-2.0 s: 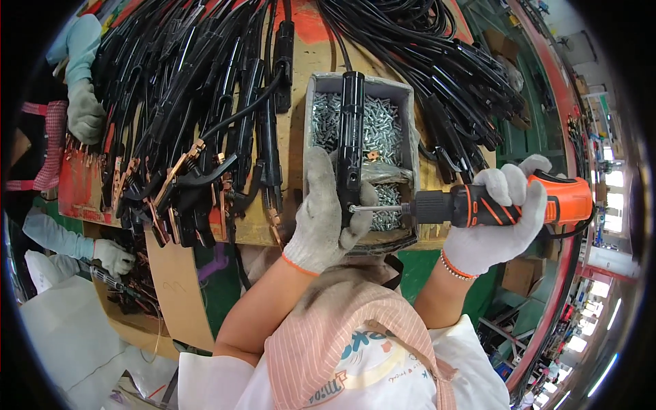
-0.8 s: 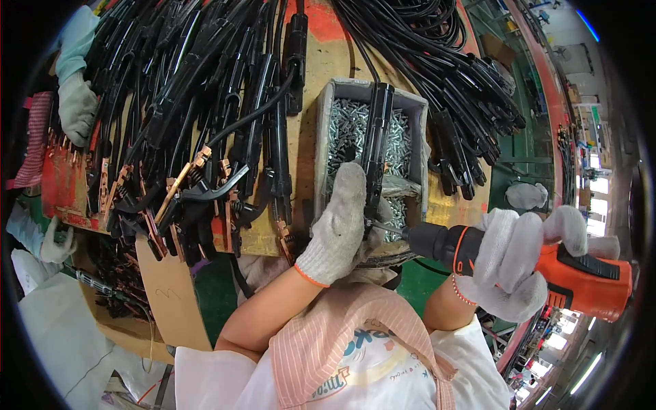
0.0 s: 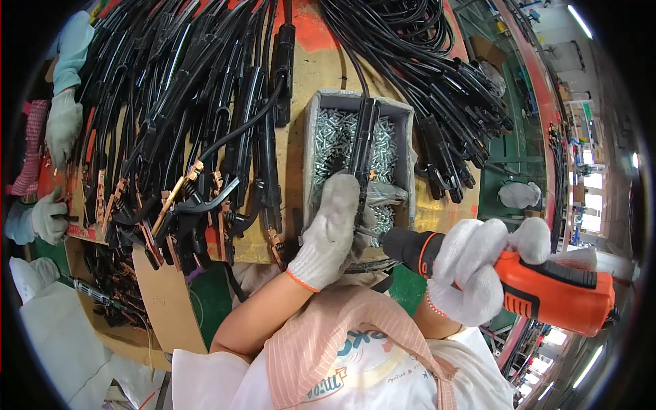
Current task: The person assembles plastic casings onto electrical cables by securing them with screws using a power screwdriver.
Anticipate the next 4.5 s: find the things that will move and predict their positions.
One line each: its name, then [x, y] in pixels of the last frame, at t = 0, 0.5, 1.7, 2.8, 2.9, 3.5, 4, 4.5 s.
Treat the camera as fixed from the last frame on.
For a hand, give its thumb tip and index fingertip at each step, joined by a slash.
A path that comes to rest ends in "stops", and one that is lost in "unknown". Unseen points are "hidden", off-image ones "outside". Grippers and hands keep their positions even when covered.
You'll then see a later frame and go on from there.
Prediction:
orange and black power screwdriver: [497, 277] [516, 231] [509, 194] [512, 224] [514, 228] [513, 235] [501, 223] [540, 241]
black electrode holder casing on cable: [363, 159] [355, 152] [349, 155] [354, 154] stops
left hand: [337, 177]/[362, 186] [351, 187]/[348, 185] [381, 213]/[359, 197] [369, 196]/[359, 194] [379, 209]/[355, 189] [380, 216]/[351, 182] [383, 218]/[345, 185] [384, 216]/[353, 186]
right hand: [439, 281]/[548, 252] [544, 229]/[563, 210] [546, 186]/[550, 166] [548, 216]/[570, 191] [542, 223]/[575, 196] [517, 220]/[549, 198] [510, 192]/[548, 169] [531, 225]/[555, 200]

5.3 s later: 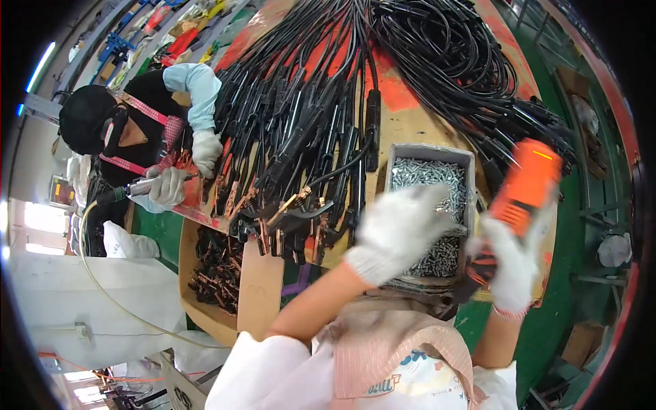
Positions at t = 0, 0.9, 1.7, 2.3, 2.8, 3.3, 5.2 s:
orange and black power screwdriver: [509, 217] [420, 190] [420, 190] [424, 189] [426, 188] [540, 266] [526, 276]
black electrode holder casing on cable: [372, 130] [383, 104] [363, 146] [385, 158] [401, 190] [397, 189] [421, 200]
left hand: [441, 222]/[436, 190] [328, 206]/[320, 184] [333, 170]/[324, 145] [349, 167]/[354, 148] [421, 240]/[416, 210] [392, 229]/[405, 213] [394, 206]/[423, 219]
right hand: [495, 228]/[521, 191] [373, 77]/[369, 88] [345, 106]/[345, 111] [373, 104]/[368, 120] [421, 195]/[450, 161] [567, 263]/[580, 215] [535, 257]/[547, 251]

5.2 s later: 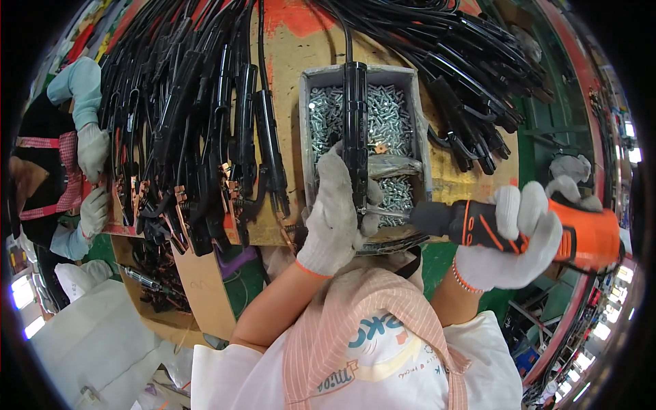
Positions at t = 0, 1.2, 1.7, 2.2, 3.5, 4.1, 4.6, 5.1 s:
orange and black power screwdriver: [518, 229] [543, 161] [493, 94] [548, 150] [527, 202] [501, 169] [551, 210] [576, 275]
black electrode holder casing on cable: [356, 135] [346, 134] [346, 138] [353, 136] [360, 132] [361, 133] [356, 132] [493, 70]
left hand: [322, 153]/[362, 160] [340, 176]/[357, 178] [366, 203]/[356, 165] [381, 191]/[349, 165] [388, 189]/[353, 159] [387, 188]/[357, 158] [382, 190]/[353, 159] [547, 122]/[517, 106]
right hand: [526, 204]/[546, 199] [553, 171]/[600, 123] [500, 87]/[519, 67] [579, 137]/[588, 112] [543, 172]/[573, 140] [498, 136]/[543, 89] [546, 189]/[569, 182] [598, 273]/[605, 258]

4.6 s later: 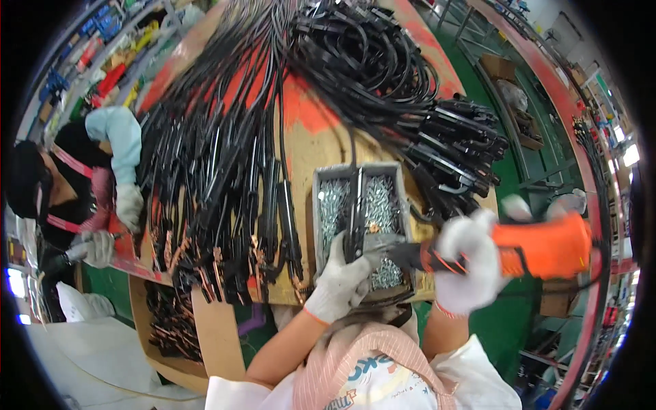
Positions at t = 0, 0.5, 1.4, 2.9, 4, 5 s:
orange and black power screwdriver: [497, 252] [555, 300] [363, 234] [363, 234] [395, 224] [460, 262]
black electrode holder casing on cable: [355, 213] [461, 148] hidden hidden hidden hidden
black electrode holder casing on cable: hidden hidden hidden [325, 197] [326, 218] [332, 218]
left hand: [374, 258]/[353, 235] [508, 180]/[486, 172] [193, 269]/[193, 256] [287, 198]/[278, 166] [347, 270]/[346, 241] [350, 272]/[345, 238]
right hand: [488, 238]/[511, 227] [575, 290]/[584, 275] [302, 216]/[309, 154] [320, 117]/[320, 141] [376, 231]/[393, 195] [453, 243]/[488, 219]

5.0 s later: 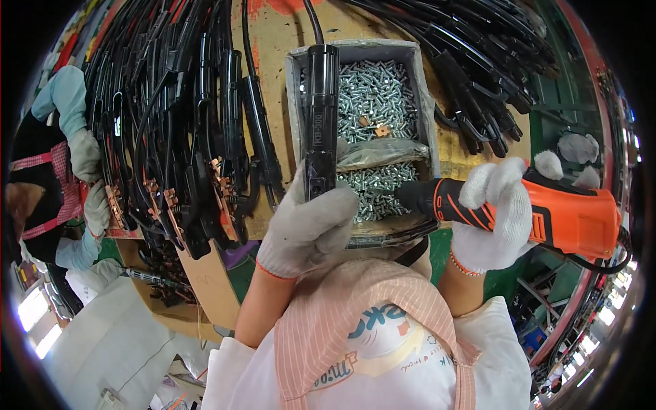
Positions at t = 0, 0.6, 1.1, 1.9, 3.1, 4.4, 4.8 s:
orange and black power screwdriver: [512, 208] [546, 210] [515, 198] [525, 274] [539, 124] [546, 210] [543, 210]
black electrode holder casing on cable: [321, 123] [334, 126] [336, 128] [344, 118] [335, 121] [345, 112] [347, 112]
left hand: [352, 202]/[342, 149] [318, 147]/[361, 178] [290, 144]/[357, 168] [312, 143]/[366, 170] [371, 190]/[345, 154] [382, 177]/[345, 144] [380, 178]/[348, 144]
right hand: [509, 179]/[553, 154] [587, 198]/[593, 182] [560, 178]/[571, 168] [540, 266]/[635, 219] [563, 123]/[567, 86] [590, 215]/[623, 174] [576, 233]/[626, 170]

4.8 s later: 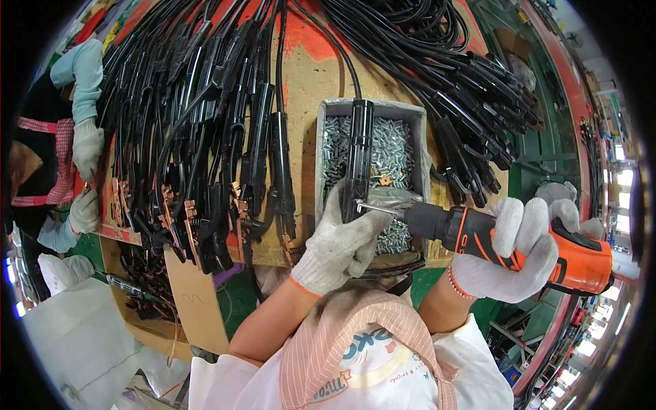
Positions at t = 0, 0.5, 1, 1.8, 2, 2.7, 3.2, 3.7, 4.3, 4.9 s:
orange and black power screwdriver: [512, 242] [514, 238] [503, 228] [557, 286] [556, 299] [387, 158] [396, 156] stops
black electrode holder casing on cable: [359, 160] [359, 159] [365, 166] [402, 146] [492, 117] hidden hidden hidden hidden hidden
black electrode holder casing on cable: hidden hidden hidden hidden hidden hidden [259, 69] [261, 61] [292, 134] [292, 133]
left hand: [383, 218]/[353, 187] [374, 219]/[360, 187] [387, 218]/[356, 186] [434, 210]/[407, 189] [527, 162]/[503, 150] [197, 206]/[187, 190] [154, 228]/[144, 229] [240, 244]/[211, 225] [266, 223]/[247, 180] [245, 155]/[226, 114]
right hand: [539, 254]/[582, 204] [555, 241]/[585, 203] [515, 210]/[551, 158] [575, 280]/[600, 271] [571, 292]/[591, 285] [377, 140]/[400, 92] [250, 59]/[272, 49] [251, 40]/[255, 58] [263, 52]/[259, 72] [274, 45]/[272, 64]

